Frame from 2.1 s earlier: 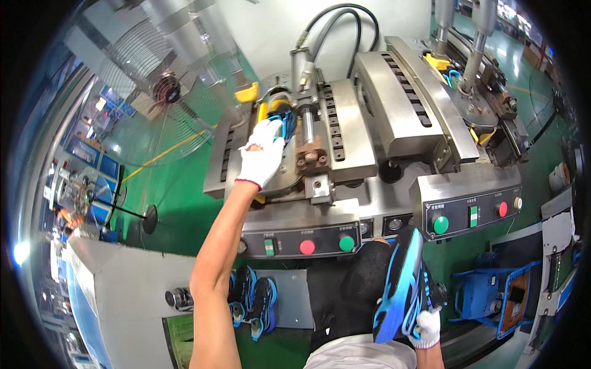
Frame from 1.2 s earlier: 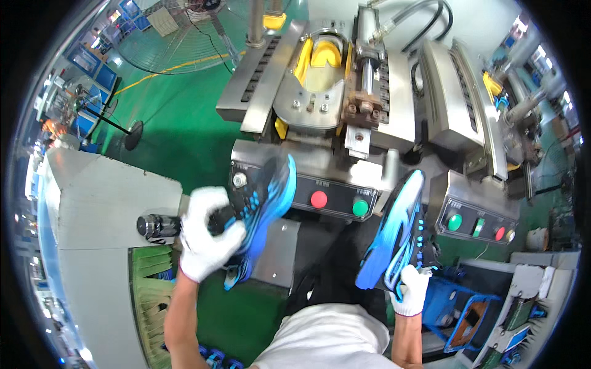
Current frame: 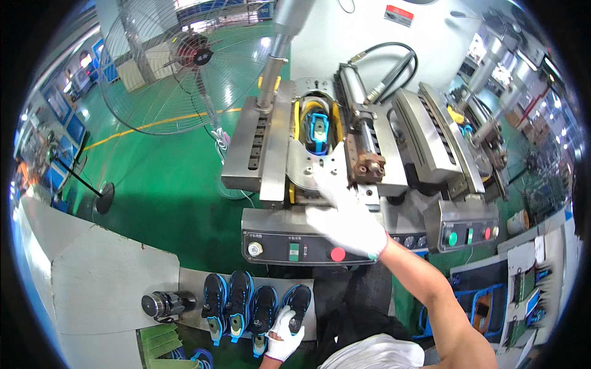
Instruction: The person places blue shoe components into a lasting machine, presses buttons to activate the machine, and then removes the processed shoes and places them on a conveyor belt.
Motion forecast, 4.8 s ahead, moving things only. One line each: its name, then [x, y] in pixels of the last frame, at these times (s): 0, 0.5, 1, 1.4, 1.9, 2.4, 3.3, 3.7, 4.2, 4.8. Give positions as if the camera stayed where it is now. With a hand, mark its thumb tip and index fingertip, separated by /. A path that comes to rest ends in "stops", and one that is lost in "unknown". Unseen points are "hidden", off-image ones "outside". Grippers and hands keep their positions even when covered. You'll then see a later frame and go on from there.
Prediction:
black and blue sneaker: [291, 314] [324, 316] [524, 300] [534, 291] hidden hidden hidden hidden [543, 279] [543, 279]
black and blue sneaker: [466, 129] [466, 129] [466, 129] [466, 129] [466, 129] [466, 129] [466, 129] [466, 129] [466, 129] [442, 142]
black and blue sneaker: hidden hidden hidden hidden hidden outside outside [303, 359] [461, 293] [432, 302]
left hand: [303, 328]/[292, 312] [311, 321]/[297, 303] [489, 328]/[505, 304] [426, 340]/[435, 325] [315, 316]/[311, 316] outside outside [284, 360]/[279, 362] [485, 217]/[495, 196] [449, 129]/[450, 125]
right hand: [313, 217]/[321, 174] [367, 315]/[384, 272] [485, 304]/[504, 304] [531, 285]/[527, 293] [489, 292]/[489, 295] [422, 275]/[429, 259] [392, 311]/[398, 285] [356, 355]/[356, 325] [451, 305]/[448, 290] [425, 320]/[424, 322]

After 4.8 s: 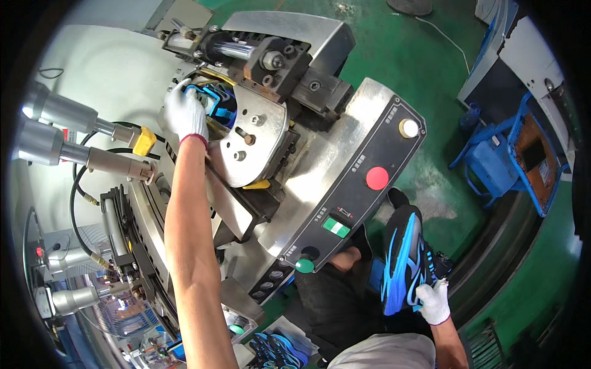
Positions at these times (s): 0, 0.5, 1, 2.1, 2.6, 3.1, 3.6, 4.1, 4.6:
black and blue sneaker: [212, 100] [225, 348] [295, 328] [314, 346] [488, 351] hidden hidden hidden hidden
black and blue sneaker: [409, 263] [384, 197] [223, 86] [153, 107] stops
left hand: [189, 89]/[188, 81] [234, 315]/[224, 320] [319, 343]/[322, 341] [333, 325]/[336, 320] outside [426, 336]/[435, 320] [318, 346]/[316, 343] outside outside
right hand: [412, 292]/[415, 290] [407, 223]/[416, 199] [197, 95]/[203, 84] [293, 282]/[282, 244] [436, 352]/[472, 324] unknown

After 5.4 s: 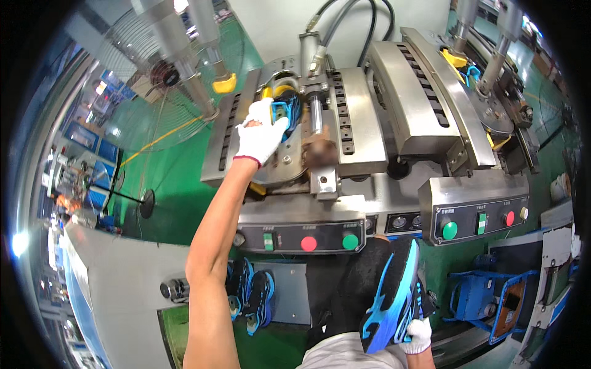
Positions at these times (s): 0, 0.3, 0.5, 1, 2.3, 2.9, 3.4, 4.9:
black and blue sneaker: [285, 113] [276, 119] [261, 101] [274, 302] [276, 300] [513, 325] [561, 273] hidden
black and blue sneaker: [395, 295] [406, 286] [405, 274] [304, 184] [265, 101] stops
left hand: [285, 122]/[268, 102] [280, 104]/[263, 93] [258, 89]/[234, 73] [283, 314]/[269, 304] [283, 309]/[274, 297] [479, 337]/[501, 318] [423, 331]/[436, 318] outside
right hand: [405, 326]/[401, 289] [414, 323]/[412, 287] [419, 313]/[421, 284] [339, 197]/[343, 165] [332, 257]/[336, 222] [461, 325]/[493, 315] [562, 260]/[561, 265] [396, 264]/[396, 243]

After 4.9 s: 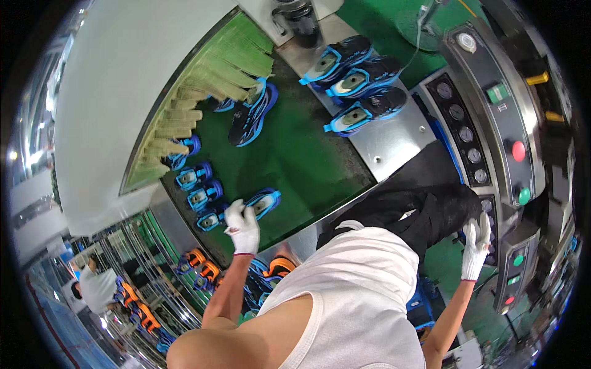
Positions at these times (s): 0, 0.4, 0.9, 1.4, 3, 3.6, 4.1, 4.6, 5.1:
black and blue sneaker: hidden hidden hidden [556, 216] [487, 238] outside hidden hidden hidden
black and blue sneaker: [254, 208] [360, 181] [490, 305] [430, 280] [570, 245] stops
black and blue sneaker: [368, 111] [368, 111] [368, 111] [368, 111] [368, 111] hidden hidden [375, 113] [477, 237]
left hand: [248, 209]/[241, 202] [337, 171]/[347, 158] [539, 278]/[555, 279] [565, 216]/[569, 213] [445, 219]/[456, 225] [425, 368]/outside [435, 246]/[446, 244] [346, 117]/[363, 101] [471, 217]/[475, 212]
right hand: [473, 226]/[483, 214] [424, 237]/[451, 206] [469, 301]/[475, 292] [413, 288]/[416, 285] [500, 208]/[520, 220] [433, 338]/[426, 359] unknown

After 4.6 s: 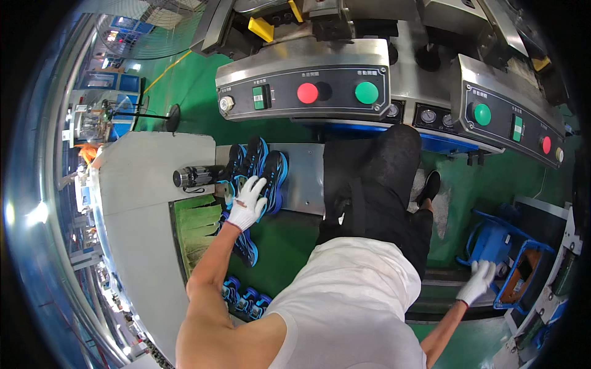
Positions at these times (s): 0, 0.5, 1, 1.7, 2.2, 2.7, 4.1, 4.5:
black and blue sneaker: [271, 182] [341, 198] hidden hidden hidden hidden hidden hidden
black and blue sneaker: hidden hidden hidden hidden hidden [290, 320] [474, 238] [482, 230]
left hand: [264, 199]/[262, 182] [344, 181]/[345, 173] [448, 253]/[474, 241] [350, 203]/[351, 192] [270, 226]/[269, 222] [280, 322]/[280, 328] [474, 150]/[502, 111] [426, 155]/[437, 120]
right hand: [486, 260]/[491, 260] [332, 237]/[361, 187] [548, 296]/[551, 304] [525, 239]/[531, 236] [372, 111]/[371, 78] [378, 111]/[373, 78] [463, 267]/[475, 248] [473, 257]/[469, 235]

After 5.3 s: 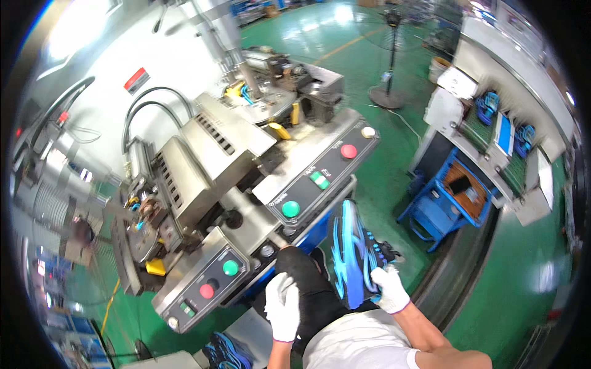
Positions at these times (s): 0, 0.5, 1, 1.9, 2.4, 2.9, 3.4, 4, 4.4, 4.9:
black and blue sneaker: [246, 92] [246, 92] [246, 92] [246, 92] [259, 115] [274, 158] [290, 294] [297, 300] [399, 233] [516, 158]
black and blue sneaker: [357, 254] [359, 256] [356, 253] [369, 226] [376, 219] [335, 122] [262, 118] [250, 113] stops
left hand: [292, 289]/[281, 276] [303, 293]/[292, 280] [307, 291]/[296, 279] [246, 142]/[232, 130] [245, 106]/[243, 100] [268, 199]/[269, 186] [296, 311]/[298, 296] [304, 301]/[306, 286] [394, 240]/[400, 222] [407, 286]/[414, 266]
right hand: [370, 271]/[368, 264] [373, 273]/[374, 257] [374, 271]/[373, 260] [384, 248]/[382, 235] [384, 243]/[393, 229] [343, 146]/[349, 145] [254, 122]/[263, 114] [269, 227]/[269, 199] [378, 297]/[400, 249] [503, 164]/[508, 165]

